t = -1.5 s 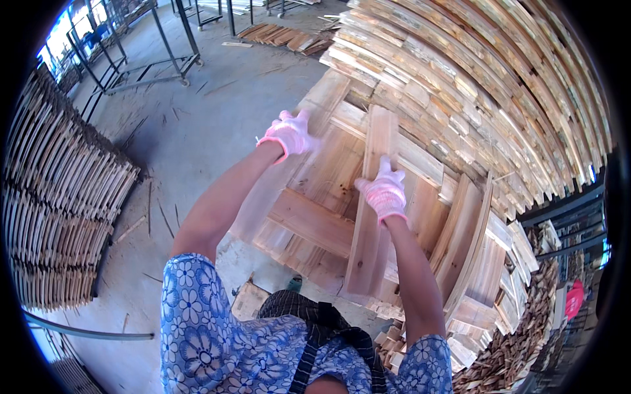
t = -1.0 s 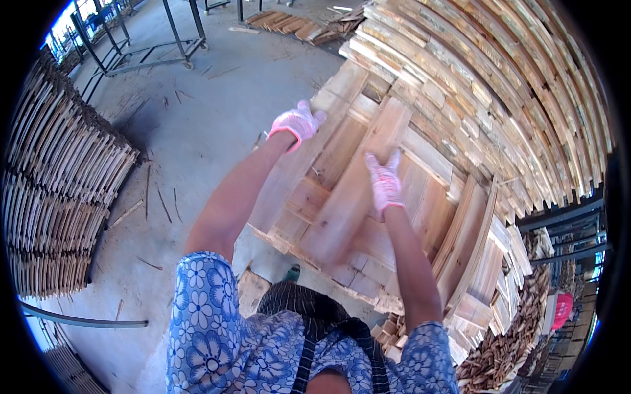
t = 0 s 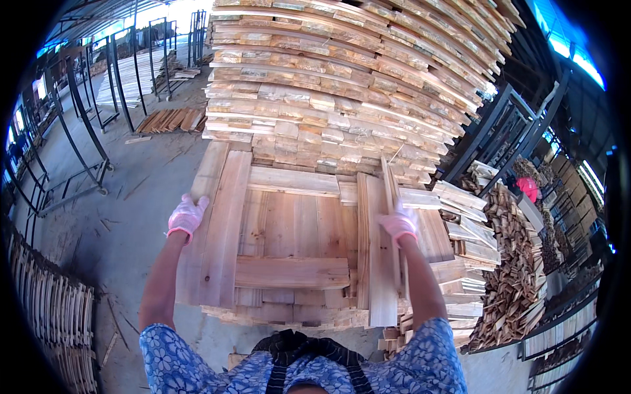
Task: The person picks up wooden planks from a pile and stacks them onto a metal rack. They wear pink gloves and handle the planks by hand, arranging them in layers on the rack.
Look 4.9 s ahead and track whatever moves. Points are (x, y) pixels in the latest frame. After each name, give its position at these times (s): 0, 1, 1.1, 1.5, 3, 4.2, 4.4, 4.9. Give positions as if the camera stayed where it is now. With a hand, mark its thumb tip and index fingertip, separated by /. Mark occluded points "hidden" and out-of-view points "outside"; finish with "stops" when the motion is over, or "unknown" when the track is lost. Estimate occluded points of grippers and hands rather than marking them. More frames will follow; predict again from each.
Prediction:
whitish wooden plank: (381, 246) (360, 244) (357, 247) (277, 243) (260, 235) stops
pair of wooden planks: (393, 227) (416, 237) (421, 237) (331, 240) (292, 235) stops
left hand: (201, 200)/(183, 199) (376, 232)/(352, 207) (373, 231)/(350, 205) (292, 231)/(269, 202) (186, 209)/(180, 208) (351, 207)/(357, 184) (345, 200)/(355, 180) (402, 384)/(405, 376)
right hand: (373, 213)/(388, 196) (401, 224)/(413, 210) (411, 219)/(417, 206) (315, 225)/(334, 205) (378, 231)/(397, 216) (383, 295)/(393, 277) (403, 369)/(407, 363) outside

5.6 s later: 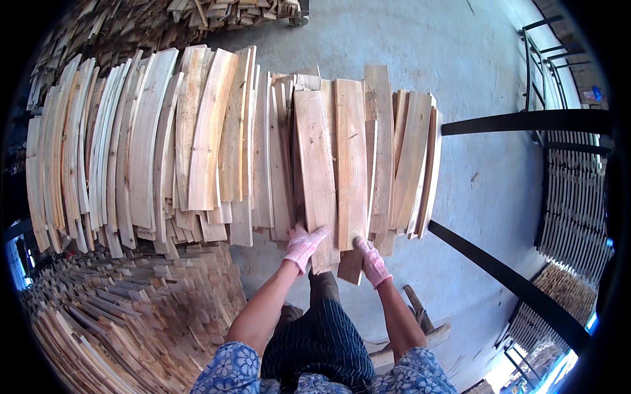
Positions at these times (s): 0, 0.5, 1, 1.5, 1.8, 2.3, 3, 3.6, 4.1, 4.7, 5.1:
bundle of wooden planks: (330, 172) (314, 192) (293, 259) (98, 334) outside outside (110, 363) outside outside outside (100, 385)
reddish wooden plank: hidden hidden hidden hidden hidden hidden (102, 386) outside outside outside outside
left hand: (324, 229)/(302, 222) (309, 241)/(314, 239) (297, 290)/(286, 273) (199, 363)/(176, 330) outside/(135, 393) outside/(139, 389) outside outside outside outside outside
right hand: (358, 240)/(352, 241) (346, 216)/(329, 214) (324, 276)/(309, 268) (177, 333)/(178, 305) (101, 388)/(104, 370) (111, 393)/(104, 372) (105, 376)/(87, 351) outside outside/(137, 390) outside/(112, 386) (104, 376)/(79, 350)

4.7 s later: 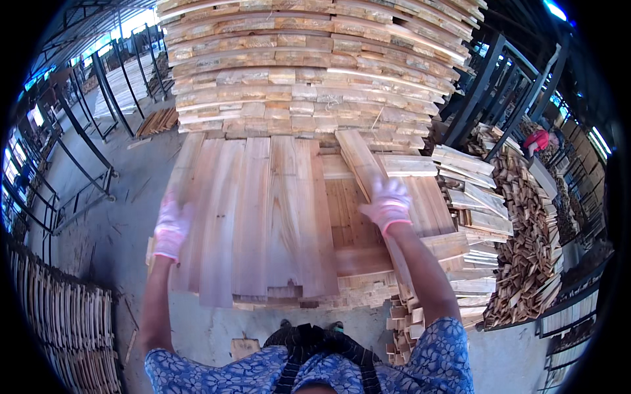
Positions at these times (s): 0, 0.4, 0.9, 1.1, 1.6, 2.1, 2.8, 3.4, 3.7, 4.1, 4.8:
bundle of wooden planks: (380, 202) (418, 203) (431, 220) (427, 217) (380, 195) (238, 147) (237, 152) (233, 150) (228, 152) (237, 148) (245, 160)
pair of brown wooden planks: hidden (388, 218) (388, 218) (385, 217) (221, 250) (211, 272) (197, 321) (236, 313) (238, 304) (242, 299) (223, 244)
left hand: (190, 207)/(174, 187) (351, 230)/(340, 212) (389, 206)/(362, 206) (390, 200)/(365, 197) (223, 226)/(201, 222) (229, 251)/(199, 233) (209, 311)/(175, 316) (228, 303)/(207, 316) (236, 298)/(217, 311) (239, 289)/(221, 310) (226, 251)/(222, 251)
right hand: (354, 211)/(373, 181) (404, 201)/(416, 177) (416, 229)/(431, 202) (418, 227)/(430, 199) (375, 206)/(377, 169) (260, 163)/(247, 134) (258, 159)/(245, 133) (254, 160)/(244, 137) (255, 159)/(245, 136) (251, 160)/(244, 134) (278, 263)/(247, 230)

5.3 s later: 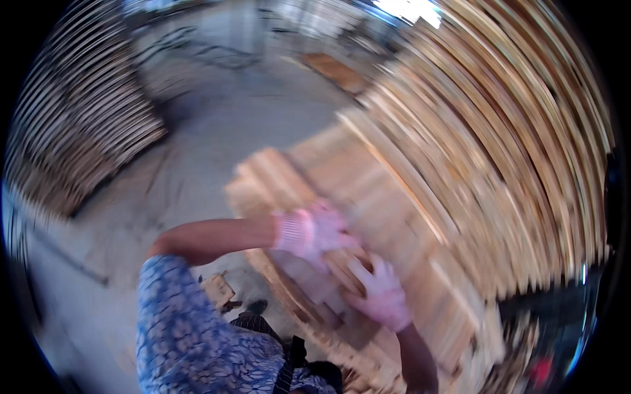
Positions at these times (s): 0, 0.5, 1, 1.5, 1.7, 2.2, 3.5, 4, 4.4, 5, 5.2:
pair of brown wooden planks: (315, 227) (290, 214) stops
bundle of thin pale planks: hidden hidden (421, 380) (421, 380) (421, 380) (422, 381) outside outside outside outside outside
left hand: (318, 268)/(349, 241) (321, 332)/(348, 300) (370, 376)/(368, 365) (407, 359)/(419, 360) (407, 362)/(418, 365) (407, 360)/(418, 357) outside/(391, 393) outside outside/(405, 393) outside outside
right hand: (345, 295)/(349, 259) (366, 354)/(401, 346) outside (402, 380)/(393, 376) (403, 376)/(396, 370) (404, 375)/(397, 376) outside outside outside outside outside

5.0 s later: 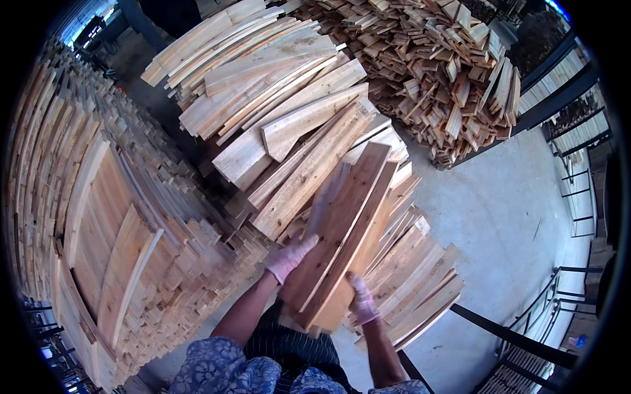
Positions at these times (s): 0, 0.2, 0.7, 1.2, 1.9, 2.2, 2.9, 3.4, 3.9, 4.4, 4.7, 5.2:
bundle of thin pale planks: (340, 236) (352, 252) (389, 252) (120, 295) (79, 320) (85, 330) (85, 339) (89, 342) (86, 334) (83, 332) (84, 331) (65, 320)
dark knotty wooden plank: hidden hidden hidden hidden (63, 340) (67, 339) (80, 285) (89, 287) (79, 303) stops
orange wooden plank: hidden hidden hidden hidden hidden hidden (77, 328) (77, 328) (76, 327) (81, 333) (60, 308) (118, 210)
left hand: (316, 240)/(306, 229) (340, 246)/(329, 233) (360, 283)/(346, 243) (114, 349)/(107, 301) (66, 326)/(68, 312) (68, 326)/(68, 317) (75, 331)/(64, 323) (76, 335)/(71, 329) (75, 329)/(67, 324) (74, 330)/(67, 323) (73, 328)/(68, 321) (47, 295)/(53, 278)
right hand: (353, 275)/(344, 267) (356, 285)/(346, 278) (391, 311)/(386, 290) (169, 370)/(154, 311) (51, 312)/(50, 279) (58, 322)/(47, 284) (83, 278)/(79, 234) (87, 274)/(85, 248) (73, 315)/(59, 290) (78, 317)/(61, 298) (58, 289)/(44, 257) (111, 198)/(108, 164)

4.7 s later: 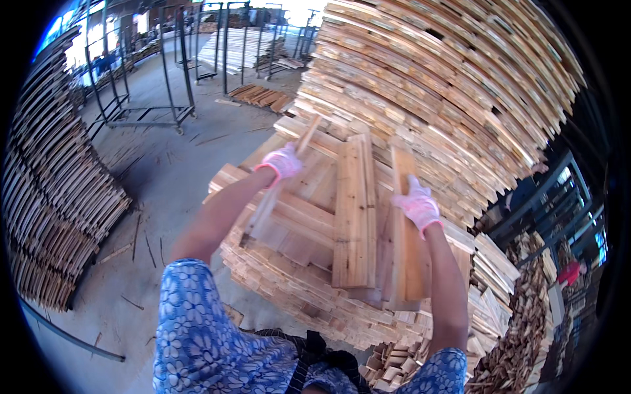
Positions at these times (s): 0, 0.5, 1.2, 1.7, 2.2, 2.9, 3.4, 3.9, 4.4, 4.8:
bundle of thin pale planks: (283, 177) (357, 194) (356, 218) (309, 191) (298, 198) (446, 274) (443, 280) (445, 262) (445, 255) (447, 261)
orange wooden plank: (409, 225) (446, 276) (425, 264) (428, 256) stops
smooth whitish wooden plank: hidden (406, 232) (411, 252) stops
tan knotty wooden plank: (353, 212) (353, 212) (353, 212) (353, 212) (462, 254) (475, 287) (468, 288) (450, 279) (449, 268) (452, 271)
left hand: (295, 166)/(290, 150) (410, 198)/(392, 187) (363, 207)/(351, 173) (321, 181)/(312, 156) (311, 192)/(305, 161) (445, 248)/(442, 250) (442, 258)/(446, 241) (417, 338)/(434, 313) (420, 338)/(438, 308) (414, 326)/(429, 311)
right hand: (393, 200)/(411, 179) (437, 255)/(453, 247) (423, 239)/(433, 230) (354, 209)/(368, 196) (428, 240)/(446, 220) (453, 263)/(460, 260) (454, 263)/(461, 258) (444, 255)/(449, 251) (445, 250)/(450, 247) (451, 249)/(457, 245)

